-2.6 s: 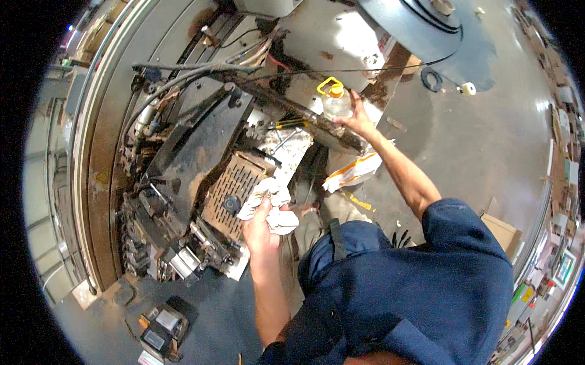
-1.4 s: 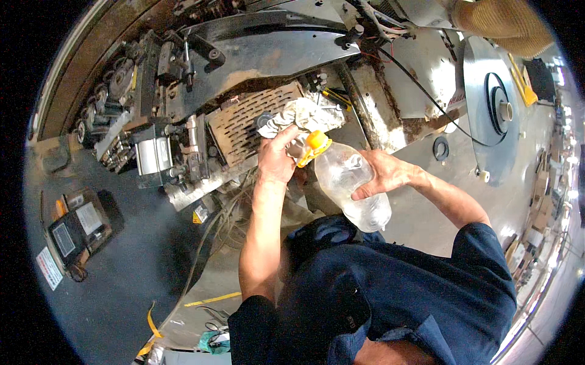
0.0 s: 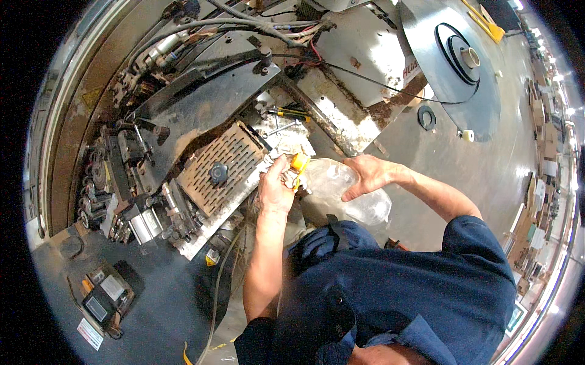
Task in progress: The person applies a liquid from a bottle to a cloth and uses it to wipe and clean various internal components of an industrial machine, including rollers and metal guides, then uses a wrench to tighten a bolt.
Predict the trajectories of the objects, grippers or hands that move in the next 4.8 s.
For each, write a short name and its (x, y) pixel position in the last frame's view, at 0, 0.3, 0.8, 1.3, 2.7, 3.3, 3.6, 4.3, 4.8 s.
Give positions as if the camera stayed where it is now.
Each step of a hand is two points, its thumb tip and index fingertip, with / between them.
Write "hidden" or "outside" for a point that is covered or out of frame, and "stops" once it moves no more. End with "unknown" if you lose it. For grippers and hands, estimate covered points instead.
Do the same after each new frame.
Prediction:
clear plastic bottle with yellow cap: (343, 190) (360, 150) (348, 115) (349, 89) (338, 82) stops
crumpled white cloth: (285, 160) (286, 153) (233, 213) (136, 260) (115, 224) (99, 210) (106, 192) (110, 191) (111, 192)
left hand: (281, 157)/(290, 148) (266, 152)/(281, 142) (216, 222)/(225, 199) (132, 264)/(128, 256) (109, 231)/(109, 226) (103, 210)/(99, 212) (110, 193)/(112, 191) (117, 193)/(111, 188) (113, 198)/(113, 194)
right hand: (348, 200)/(343, 169) (367, 167)/(361, 129) (344, 113)/(351, 96) (355, 88)/(359, 76) (351, 120)/(352, 113) (87, 179)/(81, 175) (97, 180)/(86, 185) (102, 177)/(92, 180) (104, 180)/(94, 175)

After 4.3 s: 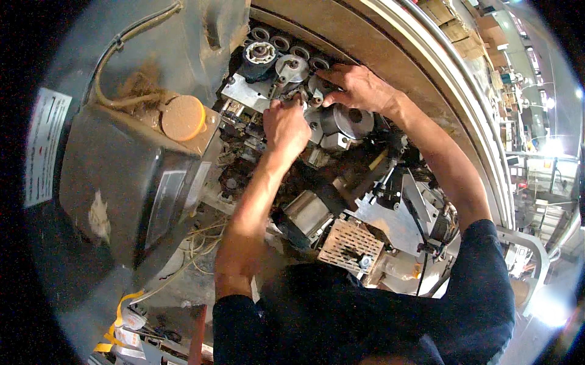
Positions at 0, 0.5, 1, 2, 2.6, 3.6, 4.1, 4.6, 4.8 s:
crumpled white cloth: (297, 100) (299, 106) (300, 105) (302, 102) (295, 118) (297, 113) (291, 116) (298, 109) (298, 108)
left hand: (298, 117)/(301, 102) (294, 112)/(294, 107) (293, 110)/(296, 101) (295, 109)/(298, 99) (293, 114)/(297, 103) (289, 106)/(293, 102) (281, 110)/(283, 108) (291, 108)/(294, 102) (293, 108)/(297, 103)
right hand: (332, 104)/(320, 74) (325, 105)/(322, 76) (323, 104)/(322, 80) (329, 100)/(316, 74) (326, 102)/(321, 78) (325, 102)/(317, 81) (339, 112)/(339, 103) (327, 146)/(316, 129) (329, 147)/(320, 131)

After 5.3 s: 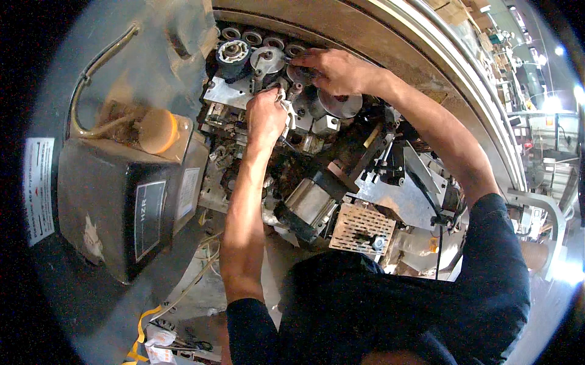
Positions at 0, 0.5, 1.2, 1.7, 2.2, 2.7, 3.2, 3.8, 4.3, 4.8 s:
crumpled white cloth: (285, 103) (285, 111) (284, 103) (285, 105) (283, 107) (283, 112) (285, 109) (237, 91) (250, 87) (252, 88)
left hand: (279, 101)/(282, 94) (278, 104)/(279, 100) (276, 99)/(276, 101) (276, 104)/(274, 104) (276, 102)/(275, 104) (274, 107)/(273, 106) (277, 111)/(275, 111) (244, 102)/(237, 90) (249, 94)/(248, 91) (248, 94)/(251, 89)
right hand: (316, 82)/(294, 62) (313, 90)/(297, 68) (311, 84)/(293, 61) (308, 83)/(301, 63) (310, 84)/(307, 67) (308, 85)/(290, 62) (309, 86)/(295, 68) (279, 67)/(255, 49) (281, 77)/(278, 54) (275, 78)/(267, 55)

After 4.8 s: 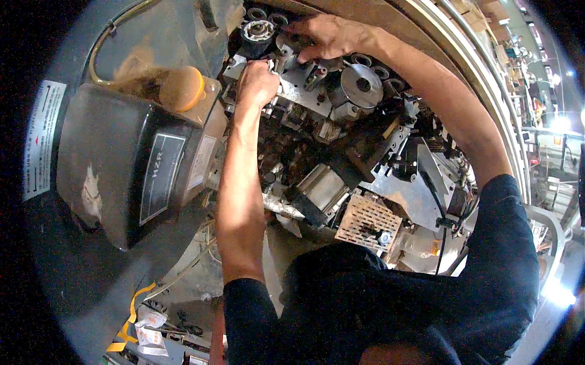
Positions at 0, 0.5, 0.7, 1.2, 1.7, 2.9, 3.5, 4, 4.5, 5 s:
crumpled white cloth: (272, 69) (271, 55) (270, 67) (242, 53) (243, 52) (262, 66) (266, 66) (254, 109) (245, 153) (245, 180)
left hand: (269, 76)/(271, 71) (274, 62)/(278, 59) (265, 75)/(266, 73) (250, 61)/(246, 56) (250, 59)/(247, 57) (262, 82)/(263, 79) (266, 73)/(264, 73) (253, 75)/(253, 72) (249, 158)/(246, 147) (243, 179)/(240, 177)
right hand: (298, 61)/(291, 39) (308, 59)/(287, 32) (302, 51)/(281, 28) (260, 47)/(257, 27) (247, 52)/(250, 30) (237, 32)/(263, 23) (258, 38)/(271, 26) (311, 52)/(302, 25) (474, 228)/(479, 211) (403, 290)/(406, 282)

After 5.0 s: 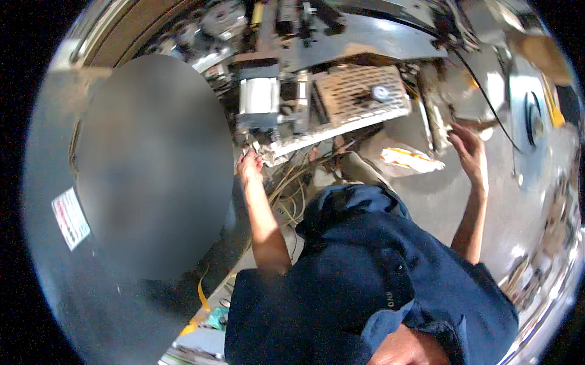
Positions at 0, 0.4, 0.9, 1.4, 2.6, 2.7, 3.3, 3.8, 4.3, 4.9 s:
crumpled white cloth: (251, 149) (358, 136) (396, 104) hidden hidden hidden hidden hidden hidden hidden
left hand: (249, 150)/(247, 151) (358, 139)/(357, 136) (386, 102)/(387, 105) (394, 143)/(393, 138) (256, 26)/(250, 17) (278, 29)/(270, 20) (262, 43)/(257, 33) (337, 114)/(334, 103) (373, 170)/(373, 164) (362, 158)/(361, 156)
right hand: (452, 135)/(452, 126) (454, 145)/(454, 138) (405, 132)/(406, 129) (382, 97)/(386, 101) (382, 24)/(384, 10) (380, 22)/(382, 9) (354, 9)/(352, 2) (337, 11)/(347, 2) outside outside

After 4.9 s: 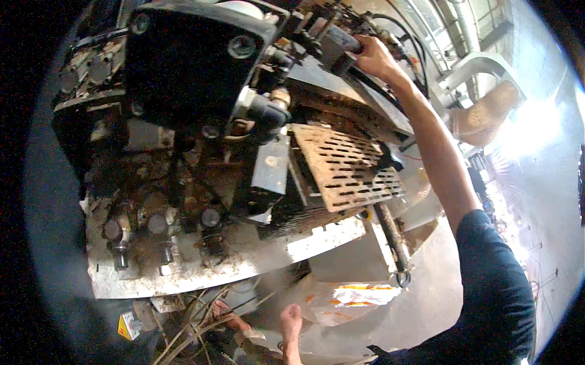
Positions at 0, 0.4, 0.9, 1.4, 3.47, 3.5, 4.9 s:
left hand: (298, 307)/(295, 305) (288, 313)/(286, 309) (290, 307)/(288, 304) (285, 302)/(287, 304) (314, 80)/(301, 80) (314, 79)/(301, 79) (304, 83)/(289, 86)
right hand: (343, 54)/(347, 45) (350, 47)/(348, 36) (345, 49)/(348, 37) (337, 52)/(344, 44) (318, 71)/(313, 57) (318, 71)/(313, 57) (318, 66)/(310, 51)

